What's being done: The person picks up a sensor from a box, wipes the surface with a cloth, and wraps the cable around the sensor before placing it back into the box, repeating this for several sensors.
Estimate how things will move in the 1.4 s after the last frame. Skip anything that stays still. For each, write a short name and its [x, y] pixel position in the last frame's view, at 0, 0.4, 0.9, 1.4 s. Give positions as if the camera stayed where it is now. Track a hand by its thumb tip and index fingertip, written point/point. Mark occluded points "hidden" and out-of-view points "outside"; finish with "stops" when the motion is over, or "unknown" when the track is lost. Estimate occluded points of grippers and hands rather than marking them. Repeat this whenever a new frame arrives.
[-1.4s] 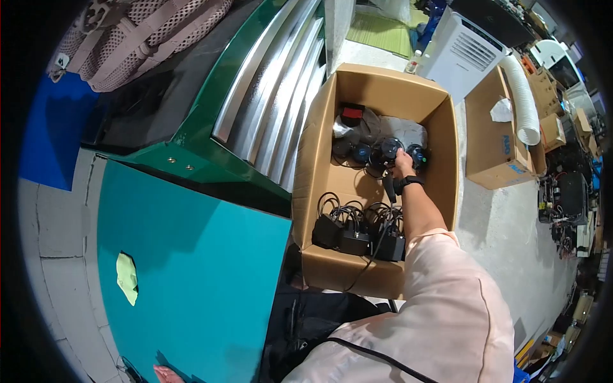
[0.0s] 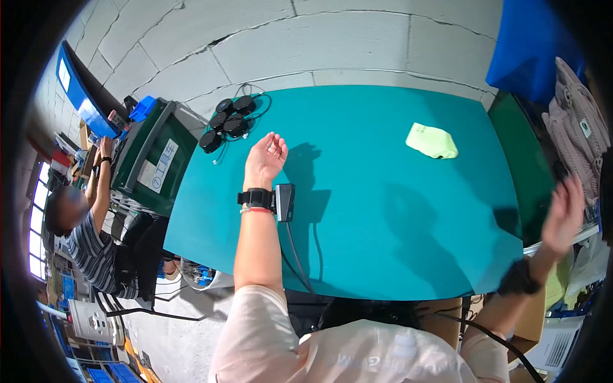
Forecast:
round black sensor with cable: [236, 125] [236, 125] [243, 123] [299, 104]
left hand: [271, 134]/[275, 133] [232, 125]/[230, 127] [247, 114]/[235, 113] [273, 93]/[289, 93]
right hand: [559, 196]/[566, 178] [353, 138]/[348, 136] [356, 138]/[350, 137] [368, 100]/[364, 93]

